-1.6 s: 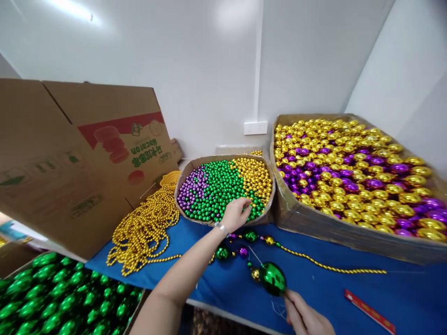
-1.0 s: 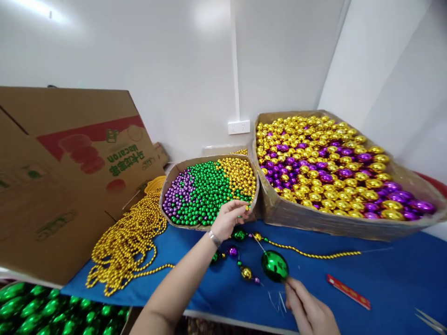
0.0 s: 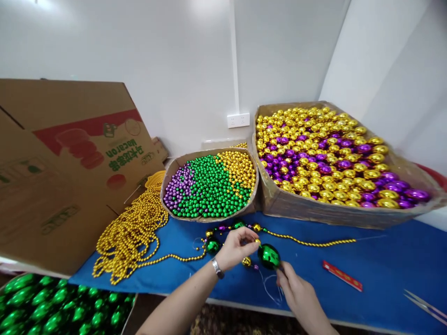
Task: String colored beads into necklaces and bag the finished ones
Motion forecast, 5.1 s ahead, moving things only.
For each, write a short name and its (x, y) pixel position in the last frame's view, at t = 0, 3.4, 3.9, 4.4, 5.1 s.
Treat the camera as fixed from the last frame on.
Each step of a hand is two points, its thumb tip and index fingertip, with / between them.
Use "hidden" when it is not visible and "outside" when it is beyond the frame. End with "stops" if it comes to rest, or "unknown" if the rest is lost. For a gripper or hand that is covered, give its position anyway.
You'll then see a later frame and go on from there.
long threading needle: (269, 256) (278, 241) (264, 243) (263, 250) (260, 254)
large green oval bead: (269, 257) (265, 244) stops
small gold bead: (258, 243) (280, 252) stops
purple oval bead: hidden (230, 193) (240, 215) (240, 223) (239, 224)
left hand: (260, 242)/(259, 237) (231, 199)/(238, 191) (238, 210)/(238, 207) (238, 216)/(241, 214) (234, 217)/(239, 218)
right hand: (282, 271)/(275, 267) (294, 266)/(284, 254) (285, 273)/(276, 260) (285, 278)/(273, 264) (282, 280)/(270, 267)

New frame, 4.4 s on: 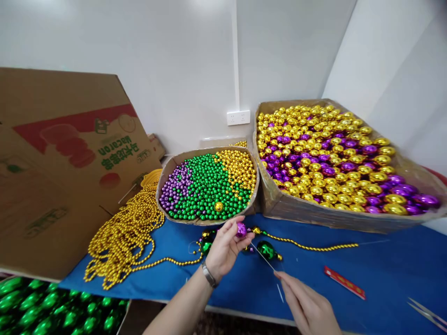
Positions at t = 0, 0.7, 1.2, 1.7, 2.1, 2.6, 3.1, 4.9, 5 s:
long threading needle: (263, 258) (260, 261) (263, 261) (261, 237) (262, 236) (262, 238) (260, 235) hidden hidden
purple oval bead: (240, 229) (239, 230) (248, 239) (274, 256) (274, 253) (275, 256) (276, 257) hidden hidden
gold oval bead: (219, 207) (219, 207) (219, 207) (219, 207) (219, 207) (219, 207) hidden (254, 235) (254, 236)
small green bead: hidden hidden hidden hidden (244, 200) (251, 221) (265, 242) hidden hidden
left hand: (238, 222)/(241, 219) (234, 222)/(238, 222) (246, 236)/(246, 231) (230, 194)/(233, 192) (242, 199)/(245, 197) (250, 222)/(252, 216) (228, 207)/(229, 200) (240, 226)/(249, 223) (221, 211)/(225, 206)
right hand: (287, 290)/(274, 274) (284, 292)/(271, 276) (280, 286)/(268, 273) (287, 279)/(278, 267) stops

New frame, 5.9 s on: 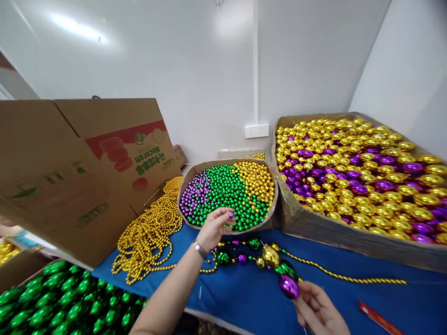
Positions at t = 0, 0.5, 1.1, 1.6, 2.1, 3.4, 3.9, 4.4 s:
partly strung bead necklace: (242, 259) (242, 259) (242, 259) (242, 259) (243, 258) (207, 247) stops
long threading needle: (278, 268) (276, 269) (279, 273) (316, 272) (397, 276) (376, 262) (343, 256) (262, 283)
purple oval bead: (289, 287) (288, 287) (288, 289) (301, 308) hidden (236, 269) stops
gold oval bead: (270, 256) (266, 257) (270, 263) (309, 299) (327, 308) (254, 271) stops
small green bead: (279, 270) (276, 271) (279, 275) hidden hidden (245, 269) stops
small purple bead: (231, 215) (253, 235) (264, 250) (297, 279) (338, 315) (265, 277) stops
left hand: (230, 213)/(233, 211) (252, 233)/(253, 234) (265, 249)/(264, 247) (316, 264)/(319, 267) outside/(338, 291) (146, 274)/(145, 266) unknown
right hand: (296, 295)/(298, 286) (301, 296)/(301, 288) (298, 299)/(298, 291) (323, 297)/(310, 275) (379, 287)/(357, 277) (368, 289)/(358, 279) (342, 292)/(335, 282) (287, 327)/(275, 308)

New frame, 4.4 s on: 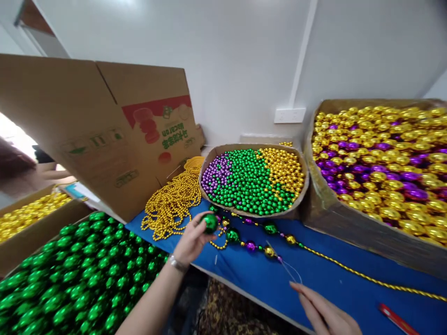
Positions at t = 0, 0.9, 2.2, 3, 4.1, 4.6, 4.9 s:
long threading needle: (281, 262) (293, 274) hidden (311, 244) hidden hidden hidden
large green oval bead: (209, 222) (280, 248) hidden (324, 265) hidden hidden (312, 272)
left hand: (205, 220)/(209, 213) (292, 263)/(278, 234) (294, 186)/(296, 185) (317, 229)/(316, 226) (341, 177)/(343, 172) (331, 180)/(338, 176) (315, 174)/(314, 163)

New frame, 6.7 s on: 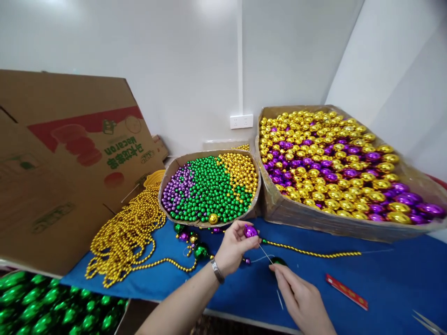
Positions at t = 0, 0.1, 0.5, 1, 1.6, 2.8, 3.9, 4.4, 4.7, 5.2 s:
long threading needle: (265, 254) (266, 255) (258, 235) (257, 233) (260, 242) (249, 244) (261, 252) (259, 253) (258, 254) (256, 256)
purple oval bead: (250, 233) (253, 236) (272, 255) (272, 256) (270, 257) (263, 264) (267, 264) (267, 266) stops
gold oval bead: (214, 219) (214, 219) (214, 219) (214, 219) (214, 219) (238, 229) (254, 242) (252, 245) (250, 246) (248, 248)
small green bead: hidden hidden hidden (246, 208) (251, 228) (252, 250) (261, 252) (259, 254) (259, 255) (257, 257)
left hand: (260, 240)/(253, 226) (262, 245)/(255, 230) (236, 195)/(239, 192) (244, 205)/(248, 202) (251, 229)/(254, 219) (235, 217)/(240, 220) (255, 245)/(253, 229) (179, 199)/(179, 197) (182, 199)/(180, 195) (217, 215)/(221, 212)

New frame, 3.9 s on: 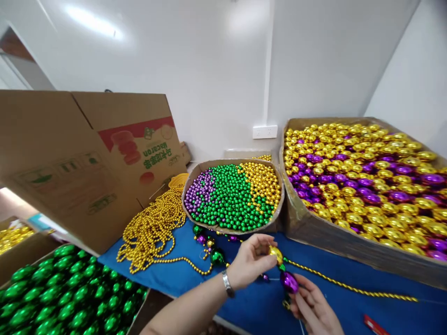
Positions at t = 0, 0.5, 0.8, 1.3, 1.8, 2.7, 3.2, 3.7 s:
long threading needle: (282, 268) (280, 269) (279, 269) (277, 270) (280, 271) (293, 308) (314, 282) (435, 291)
small gold bead: (286, 304) (289, 304) (291, 305) (294, 305) (299, 310) (301, 321) hidden hidden
purple oval bead: (289, 282) (289, 284) (288, 285) (288, 287) (292, 289) (291, 320) (300, 329) (311, 324)
gold oval bead: (276, 255) (273, 257) (272, 258) (269, 260) (271, 260) (286, 308) (314, 329) (345, 329)
small green bead: (282, 268) (281, 270) (280, 271) (278, 273) (280, 272) hidden hidden (327, 321)
small purple bead: hidden hidden hidden (240, 223) (260, 238) hidden hidden outside
left hand: (278, 257)/(276, 240) (201, 201)/(201, 199) (203, 201)/(202, 197) (238, 221)/(241, 219) (257, 237)/(255, 234) (283, 296)/(286, 299) (311, 281)/(315, 274) (307, 326)/(311, 309)

